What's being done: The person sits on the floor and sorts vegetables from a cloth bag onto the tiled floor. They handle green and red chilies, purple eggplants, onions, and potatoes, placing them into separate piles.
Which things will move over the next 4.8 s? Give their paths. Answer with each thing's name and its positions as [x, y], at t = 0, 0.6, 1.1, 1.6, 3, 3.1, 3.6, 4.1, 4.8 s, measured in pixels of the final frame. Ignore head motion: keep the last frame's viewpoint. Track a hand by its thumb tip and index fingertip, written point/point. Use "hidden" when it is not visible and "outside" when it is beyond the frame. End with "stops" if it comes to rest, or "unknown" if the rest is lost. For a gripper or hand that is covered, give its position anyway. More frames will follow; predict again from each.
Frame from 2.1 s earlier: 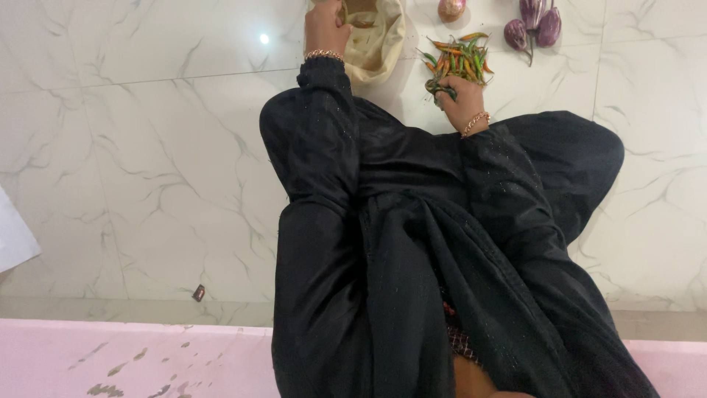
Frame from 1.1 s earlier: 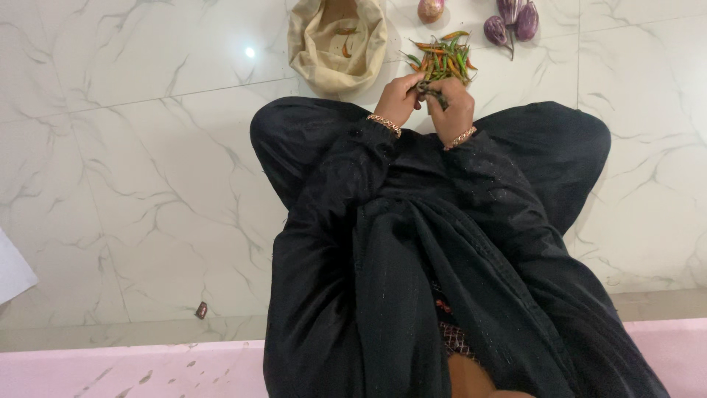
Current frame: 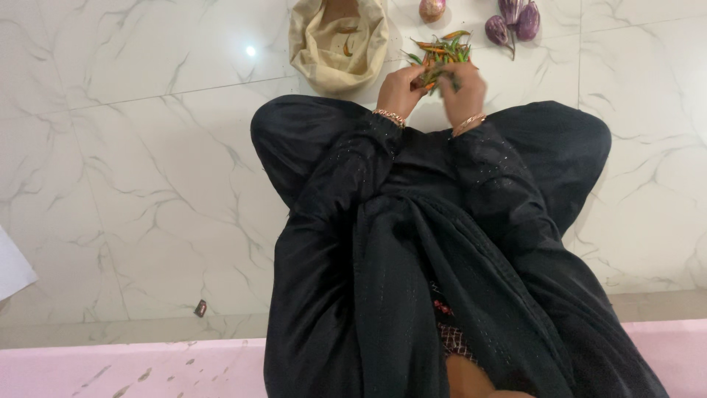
beige cloth bag: [338, 46] [315, 47] [330, 37] stops
green checked cloth: [446, 77] [467, 78] [456, 73] [452, 78] [453, 70] [465, 67] [436, 77] [475, 65] [453, 76]
left hand: [426, 91]/[429, 69] [382, 17]/[383, 13] [336, 33]/[336, 24] [337, 31]/[338, 31] [428, 86]/[432, 77] [430, 90]/[433, 82] [426, 83]/[418, 78] [421, 67]/[422, 53] [340, 39]/[333, 35]
right hand: [442, 78]/[445, 69] [460, 77]/[463, 73] [452, 74]/[454, 69] [447, 77]/[452, 71] [448, 73]/[451, 63] [457, 63]/[460, 56] [430, 83]/[432, 77] [468, 69]/[471, 65] [448, 74]/[448, 71]

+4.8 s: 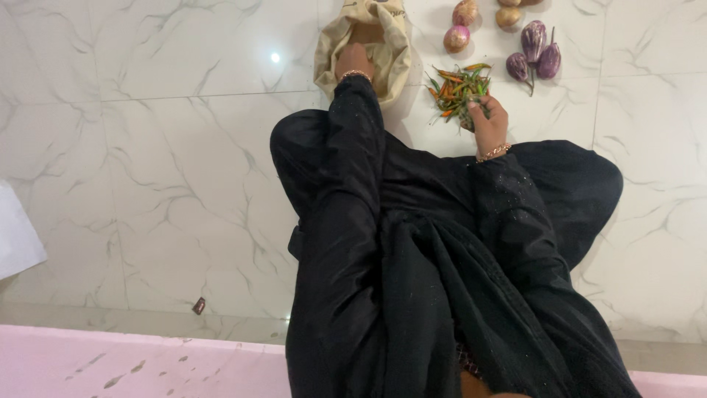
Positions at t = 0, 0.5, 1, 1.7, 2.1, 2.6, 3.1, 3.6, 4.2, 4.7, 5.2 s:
beige cloth bag: [367, 49] [367, 49] [368, 49] [380, 24] [475, 133] [420, 96] [342, 54] [353, 54] [352, 52] [357, 54] [358, 55]
green checked cloth: [478, 108] [479, 102] [526, 88] [532, 101] [535, 112] stops
bunch of green and red chilies: [457, 92] [457, 92] [457, 92] [457, 92] [457, 92] [457, 92] [457, 92] [457, 92] [455, 101] [461, 104] [464, 109]
left hand: [368, 57]/[362, 53] [472, 103]/[472, 99] [411, 34]/[402, 17] [346, 22]/[338, 10] [425, 118]/[416, 118] [367, 54]/[365, 42] [319, 24]/[316, 24] [341, 27]/[334, 12] [316, 36]/[307, 30] [325, 70]/[302, 54] [319, 57]/[300, 47]
right hand: [472, 104]/[472, 101] [481, 99]/[479, 90] [520, 91]/[522, 86] [523, 105]/[535, 94] [496, 100]/[474, 92] [522, 100]/[492, 72] [483, 103]/[473, 94] [459, 112]/[458, 103] [436, 120]/[463, 73] [436, 117]/[452, 83] [456, 100]/[456, 91]

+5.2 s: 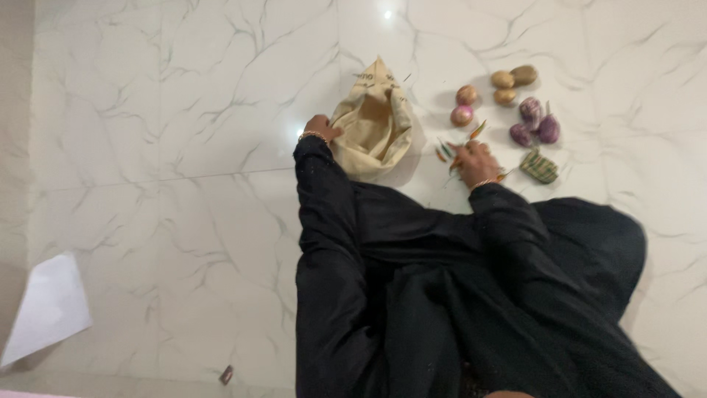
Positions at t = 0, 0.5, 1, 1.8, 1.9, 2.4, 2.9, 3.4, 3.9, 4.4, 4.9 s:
bunch of green and red chilies: [462, 158] [474, 159] [462, 164] [368, 138] stops
few orange and green chilies: hidden [445, 159] [445, 159] [445, 159] [445, 159] [445, 159] [435, 147] [445, 139] [437, 150] [456, 132] [395, 128]
left hand: [342, 133]/[328, 127] [336, 130]/[325, 119] [329, 122]/[326, 114] [355, 127]/[348, 112] [357, 126]/[346, 110] [341, 120]/[330, 112] [346, 121]/[336, 112] [349, 119]/[339, 112] [347, 121]/[337, 111] [354, 117]/[326, 98] [346, 153]/[323, 113]
right hand: [459, 159]/[457, 152] [480, 148]/[479, 143] [476, 143]/[471, 144] [394, 124]/[391, 117] [420, 137]/[420, 124] [477, 189]/[491, 158] [444, 169]/[447, 149] [444, 153]/[456, 130] [435, 166]/[441, 154] [454, 140]/[463, 143] [396, 136]/[394, 141]

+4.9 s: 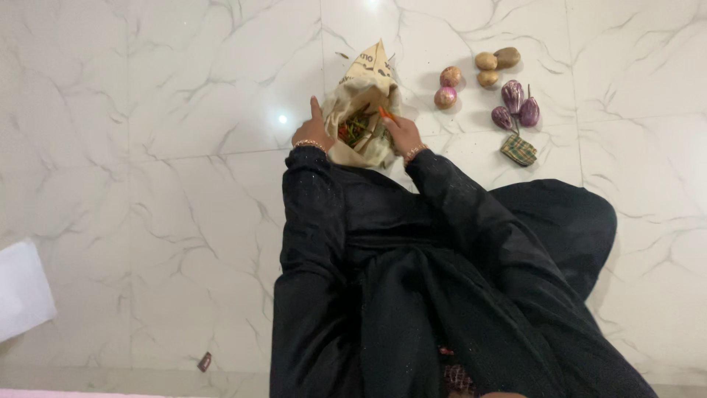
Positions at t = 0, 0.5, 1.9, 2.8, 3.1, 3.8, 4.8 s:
beige cloth bag: [363, 111] [367, 111] [374, 103] [373, 109] [372, 110] [373, 102] [375, 99]
few orange and green chilies: [386, 114] [387, 128] [387, 128] [387, 128] [387, 128] [387, 128] hidden
three purple eggplants: [515, 107] [515, 107] [364, 108] stops
two pink onions: [447, 87] [447, 87] [447, 87] hidden hidden [433, 128] [365, 131]
brown potatoes: [495, 65] [495, 65] [495, 65] [495, 65] [495, 65] [495, 65] [493, 48]
left hand: [334, 139]/[310, 96] [335, 135]/[316, 96] [347, 122]/[344, 81] [345, 126]/[328, 91] [345, 127]/[328, 92] [345, 131]/[323, 82] [352, 118]/[331, 74]
right hand: [387, 121]/[384, 126] [444, 121]/[446, 117] [372, 102]/[383, 74] [426, 100]/[437, 69] [431, 101]/[445, 80] [433, 111]/[434, 104] [471, 78]/[487, 41]

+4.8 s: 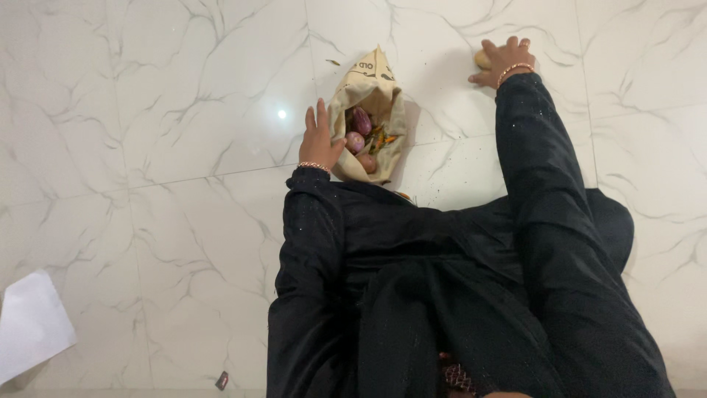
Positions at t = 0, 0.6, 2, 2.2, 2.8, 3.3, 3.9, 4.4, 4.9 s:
beige cloth bag: [368, 117] [365, 127] [365, 127] [361, 130] [357, 142] [361, 164] stops
green checked cloth: [525, 171] [525, 171] [525, 171] [522, 172] [515, 173] [503, 179] [475, 174] [474, 167] [466, 178]
brown potatoes: [489, 60] [450, 144] [371, 176] stops
small yellow potato: hidden hidden hidden hidden hidden hidden hidden [397, 149] [437, 175]
left hand: [344, 141]/[318, 98] [381, 157]/[379, 131] [377, 158]/[375, 144] [399, 170]/[409, 158] [392, 147]/[394, 137] [382, 147]/[384, 141] [384, 158]/[388, 154] [404, 150]/[397, 139] [426, 169]/[446, 173]
right hand: [470, 85]/[486, 42] [450, 141]/[452, 119] [476, 167]/[475, 155] [513, 164]/[509, 157] [517, 158]/[521, 151] [498, 191]/[509, 166] [486, 178]/[486, 172] [479, 185]/[485, 166] [468, 182]/[470, 176]

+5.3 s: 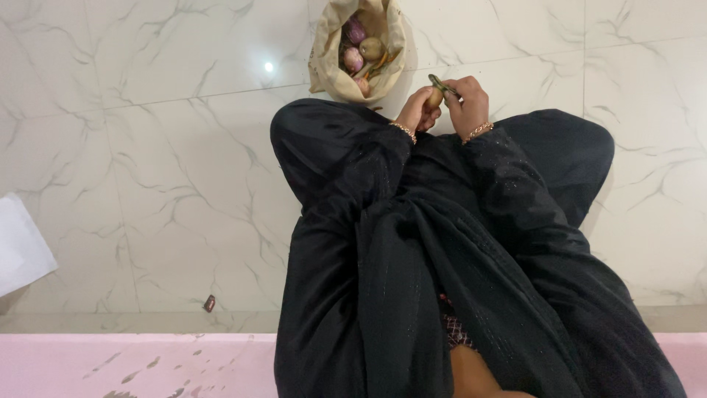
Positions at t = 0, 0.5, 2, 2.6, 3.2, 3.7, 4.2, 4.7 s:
green checked cloth: [441, 86] [443, 83] [428, 81] [429, 74] [421, 89] [439, 90] [449, 84] [447, 88]
small yellow potato: [434, 97] [432, 90] [417, 79] [424, 86] [413, 87] [428, 90] stops
left hand: [425, 87]/[439, 94] [424, 81]/[439, 82] [420, 79]/[423, 78] [429, 82]/[430, 81] [418, 78]/[420, 77] [427, 82]/[433, 85] [435, 98]/[429, 76] [438, 98]/[432, 81]
right hand: [447, 92]/[443, 83] [448, 89]/[445, 80] [437, 94]/[432, 83] [438, 89]/[435, 77] [420, 110]/[423, 91] [437, 93]/[436, 84] [446, 90]/[448, 76] [447, 91]/[445, 81]

